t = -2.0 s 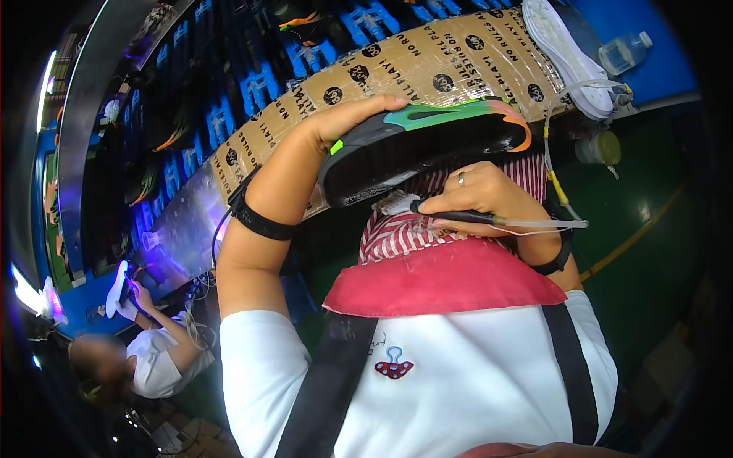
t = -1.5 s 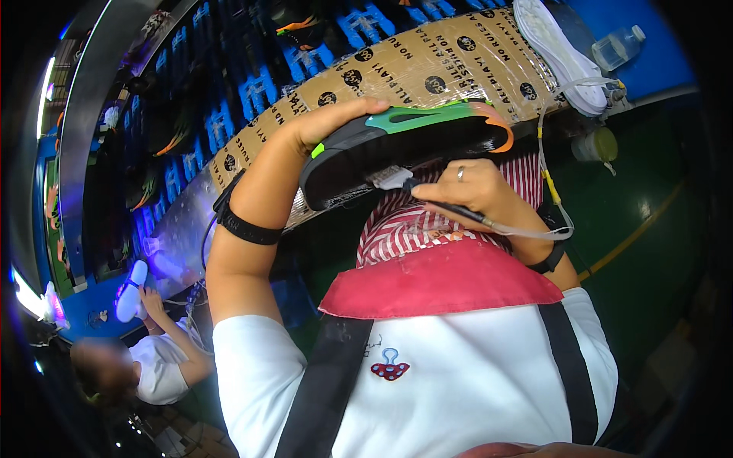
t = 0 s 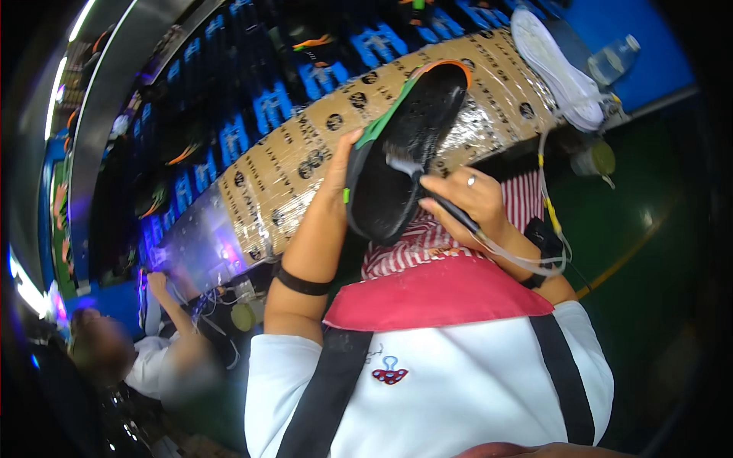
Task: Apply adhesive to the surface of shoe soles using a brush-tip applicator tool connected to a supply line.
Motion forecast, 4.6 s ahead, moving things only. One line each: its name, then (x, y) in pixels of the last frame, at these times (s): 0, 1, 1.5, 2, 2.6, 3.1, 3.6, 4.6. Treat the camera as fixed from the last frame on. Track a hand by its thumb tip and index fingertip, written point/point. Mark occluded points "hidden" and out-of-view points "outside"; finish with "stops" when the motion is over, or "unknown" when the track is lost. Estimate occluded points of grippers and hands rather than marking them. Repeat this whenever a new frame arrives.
black shoe sole with green and orange trim: (407, 149) (219, 112) (70, 65) hidden hidden hidden hidden hidden
brush-tip glue applicator with supply tube: (435, 195) (490, 130) (484, 111) (483, 113) (485, 102) (483, 100) (485, 106) (500, 109)
left hand: (359, 127)/(394, 128) (134, 229)/(129, 176) (43, 138)/(48, 136) unknown
right hand: (432, 199)/(433, 178) (491, 132)/(490, 121) (485, 109)/(481, 103) (487, 113)/(482, 106) (503, 100)/(486, 96) (500, 97)/(483, 95) (506, 103)/(484, 99) (525, 105)/(503, 101)

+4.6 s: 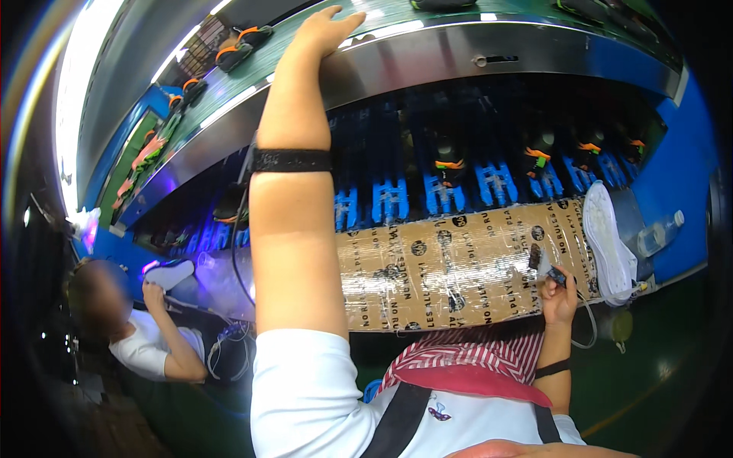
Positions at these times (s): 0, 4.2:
left hand: (358, 19)/(335, 8) (346, 8)/(326, 5)

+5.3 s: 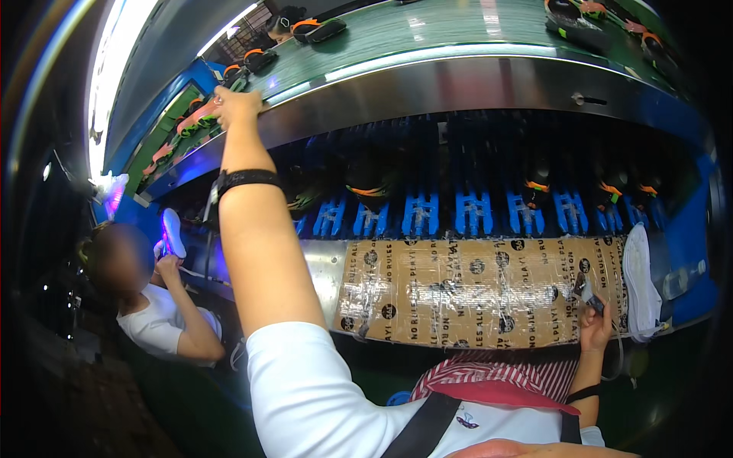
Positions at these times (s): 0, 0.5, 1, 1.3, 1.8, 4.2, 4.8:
black shoe sole with green and orange trim: hidden (238, 90) (264, 48) (469, 182) (499, 291) (521, 306) (511, 297)
brush-tip glue applicator with supply tube: (592, 300) (595, 304) (598, 302) (627, 320) (600, 348) (546, 342) (517, 367)
left hand: (256, 95)/(218, 90) (221, 106)/(201, 112) (225, 117)/(222, 119) (378, 269)/(368, 262) (466, 327)/(459, 305) (495, 327)/(522, 330) (485, 322)/(514, 328)
right hand: (609, 304)/(598, 295) (609, 310)/(601, 300) (612, 308)/(602, 297) (638, 330)/(632, 314) (612, 357)/(606, 340) (534, 351)/(547, 338) (516, 366)/(525, 354)

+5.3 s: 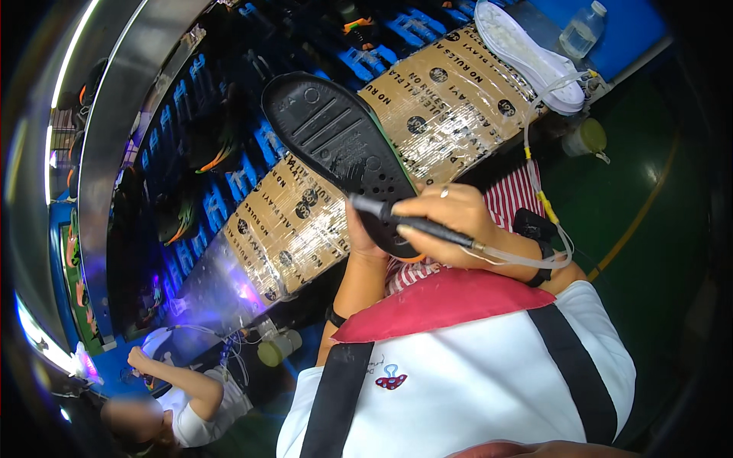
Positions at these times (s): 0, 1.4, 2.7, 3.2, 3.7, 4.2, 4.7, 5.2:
black shoe sole with green and orange trim: (346, 160) (293, 154) (420, 170) (360, 156) (348, 193) (377, 187) (387, 188) (383, 189)
brush-tip glue applicator with supply tube: (412, 221) (416, 263) (413, 256) (431, 241) (443, 190) (430, 157) (411, 165) (404, 175)
left hand: (340, 195)/(381, 170) (293, 213)/(334, 162) (381, 179)/(398, 170) (332, 166)/(356, 159) (307, 217)/(363, 186) (308, 257)/(343, 226) (173, 386)/(161, 335) (314, 238)/(358, 192)
right hand: (409, 233)/(405, 215) (421, 273)/(405, 256) (417, 266)/(406, 254) (436, 255)/(425, 239) (451, 200)/(443, 181) (409, 162)/(409, 153) (393, 170)/(397, 155) (394, 186)/(399, 171)

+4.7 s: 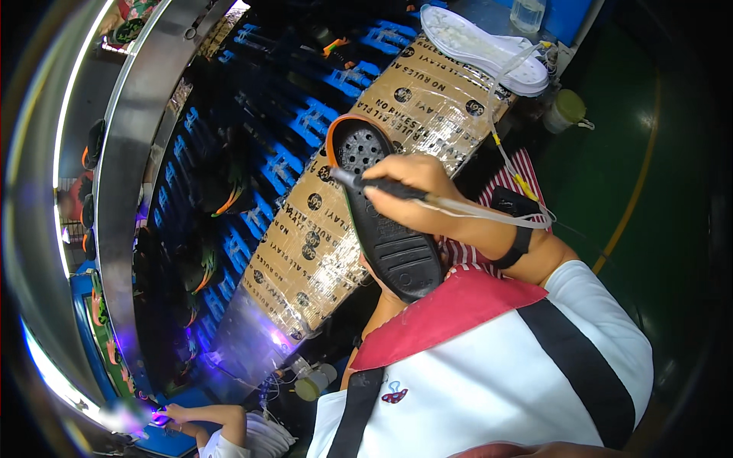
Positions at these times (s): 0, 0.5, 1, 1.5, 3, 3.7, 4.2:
black shoe sole with green and orange trim: (381, 212) (374, 214) (351, 199) (318, 198) (358, 181) (392, 226) (379, 240)
brush-tip glue applicator with supply tube: (384, 185) (378, 197) (374, 215) (387, 261) (400, 276) (404, 274) (407, 276)
left hand: (210, 424)/(194, 378) (319, 271)/(352, 222) (338, 250)/(372, 197) (313, 248)/(345, 186) (291, 228)/(322, 188) (353, 203)/(375, 209) (344, 208)/(366, 217)
right hand: (368, 194)/(369, 180) (371, 209)/(373, 194) (372, 230)/(369, 212) (382, 273)/(367, 254) (409, 289)/(392, 277) (416, 290)/(398, 280) (416, 284)/(400, 277)

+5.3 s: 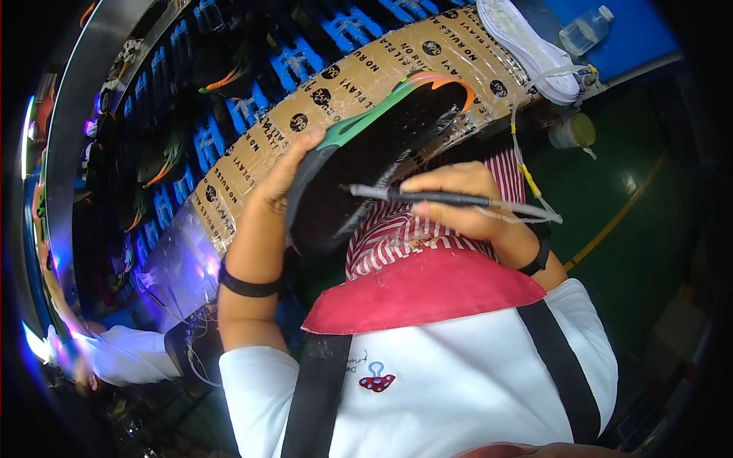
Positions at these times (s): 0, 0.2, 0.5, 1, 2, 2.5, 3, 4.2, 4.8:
black shoe sole with green and orange trim: (372, 158) (385, 164) (382, 160) (369, 145) (293, 115) hidden hidden hidden hidden
brush-tip glue applicator with supply tube: (418, 196) (435, 160) (456, 133) (411, 171) (473, 75) (473, 84) stops
left hand: (322, 128)/(346, 137) (337, 138)/(364, 144) (331, 146)/(365, 143) (314, 143)/(356, 132) (223, 197)/(195, 162) unknown
right hand: (417, 211)/(410, 191) (431, 164)/(426, 151) (457, 134)/(449, 127) (399, 185)/(404, 165) (482, 76)/(474, 72) (476, 83)/(470, 77) (475, 85)/(468, 77) (495, 79)/(482, 76) (492, 78)/(479, 76)

